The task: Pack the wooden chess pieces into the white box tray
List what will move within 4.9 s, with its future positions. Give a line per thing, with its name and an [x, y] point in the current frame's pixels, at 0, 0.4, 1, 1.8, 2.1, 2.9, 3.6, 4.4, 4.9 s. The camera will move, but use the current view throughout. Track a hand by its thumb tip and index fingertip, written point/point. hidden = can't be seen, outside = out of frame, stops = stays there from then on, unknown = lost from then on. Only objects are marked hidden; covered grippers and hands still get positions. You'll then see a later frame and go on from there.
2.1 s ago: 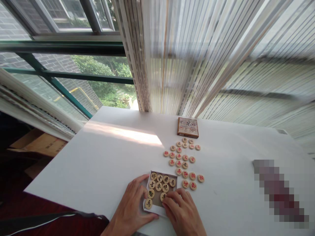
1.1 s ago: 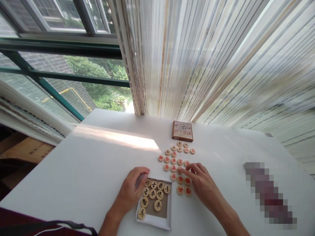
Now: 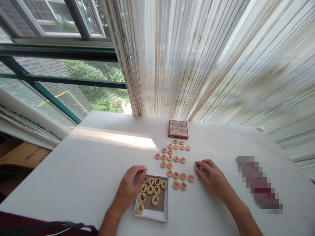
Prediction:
round wooden chess piece with black cannon character: [197, 167] [205, 170] [174, 190] [160, 195] [159, 192] [156, 194] [156, 191] [156, 196] [155, 197]
left hand: [144, 173]/[145, 171] [145, 174]/[146, 172] [146, 185]/[146, 178] [157, 198]/[160, 190] [158, 195]/[159, 187] [157, 198]/[159, 189] [156, 192]/[157, 190] [153, 196]/[157, 191] [155, 197]/[157, 190]
right hand: [196, 168]/[194, 163] [205, 171]/[204, 168] [176, 197]/[170, 184] [165, 198]/[158, 187] [164, 195]/[158, 184] [161, 194]/[157, 190] [165, 196]/[160, 191] [159, 201]/[153, 192] [158, 201]/[153, 190]

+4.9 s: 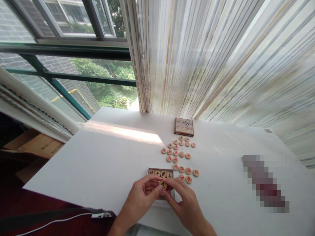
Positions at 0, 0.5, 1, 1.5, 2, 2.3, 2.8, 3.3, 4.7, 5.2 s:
round wooden chess piece with black cannon character: [163, 186] [156, 176] [150, 174] [154, 182] [158, 190] stops
left hand: [163, 186]/[164, 181] [155, 177]/[155, 174] [150, 176]/[148, 173] [154, 184]/[153, 183] [156, 192]/[159, 190] [155, 193]/[158, 191] [156, 193]/[159, 191] [156, 192]/[158, 189] [154, 193]/[157, 186] [153, 192]/[157, 178]
right hand: [165, 191]/[161, 180] [178, 196]/[173, 191] [183, 198]/[179, 194] [184, 196]/[180, 192] [184, 196]/[180, 192] [184, 195]/[180, 191] [184, 195]/[180, 191] [184, 195]/[180, 191] [170, 193]/[167, 189] [170, 187]/[165, 185]

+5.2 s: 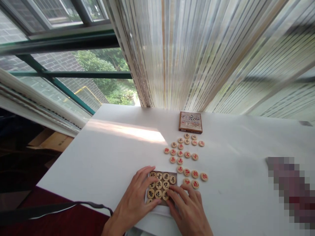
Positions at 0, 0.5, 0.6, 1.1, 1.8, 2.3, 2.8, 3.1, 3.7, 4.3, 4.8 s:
left hand: [155, 196]/[159, 182] [158, 197]/[161, 182] [158, 198]/[161, 181] [151, 199]/[157, 184] [147, 179]/[151, 169] [157, 155]/[160, 147] [172, 133]/[173, 133] [165, 131]/[165, 133] [161, 133]/[162, 136] stops
right hand: [172, 196]/[167, 191] [171, 196]/[167, 190] [172, 196]/[167, 190] [169, 198]/[167, 192] [175, 198]/[169, 191] [199, 177]/[196, 169] [214, 144]/[211, 142] [214, 141]/[212, 139] [211, 144]/[209, 142] [204, 139]/[203, 138] [193, 136]/[195, 135]

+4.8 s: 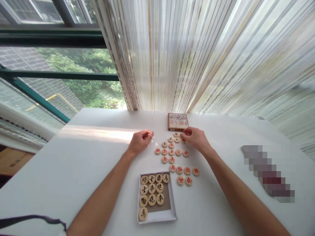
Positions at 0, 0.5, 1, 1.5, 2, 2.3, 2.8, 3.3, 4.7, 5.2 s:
round wooden chess piece with black soldier character: [182, 136] [182, 131] [170, 140] [171, 162] [169, 162] [170, 162] [170, 166] [171, 167] [170, 167] [170, 171]
left hand: [153, 133]/[152, 137] [148, 130]/[148, 135] [152, 132]/[151, 137] [154, 135]/[154, 141] [167, 167]/[169, 162] [168, 166]/[169, 161] [167, 172]/[169, 162] [162, 170]/[164, 164] [162, 180]/[161, 165] [163, 176]/[161, 168]
right hand: [182, 134]/[183, 133] [182, 131]/[181, 131] [171, 143]/[171, 140] [173, 164]/[168, 163] [174, 168]/[171, 162] [172, 170]/[170, 164] [172, 171]/[169, 162] [174, 171]/[170, 165] [173, 171]/[170, 168] [173, 175]/[169, 171]

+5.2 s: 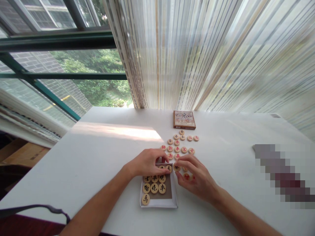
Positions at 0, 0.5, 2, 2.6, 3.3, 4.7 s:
round wooden chess piece with black soldier character: [176, 167] [175, 169] [169, 178] stops
left hand: [169, 172]/[168, 164] [169, 170]/[167, 163] [168, 170]/[167, 165] [167, 172]/[167, 165] [167, 179]/[167, 166] [166, 177]/[167, 165]
right hand: [179, 171]/[175, 166] [178, 174]/[172, 170] [170, 187]/[174, 192] [170, 186]/[170, 189] [170, 187]/[169, 190] [164, 204]/[157, 197]

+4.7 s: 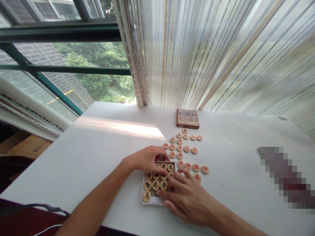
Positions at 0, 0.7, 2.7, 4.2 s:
round wooden chess piece with black soldier character: [185, 130] [185, 130] hidden [181, 153]
left hand: [168, 175]/[169, 163] [163, 143]/[161, 145] unknown
right hand: [165, 202]/[158, 194] [195, 160]/[186, 151] [218, 131]/[211, 130] [186, 155]/[182, 152]

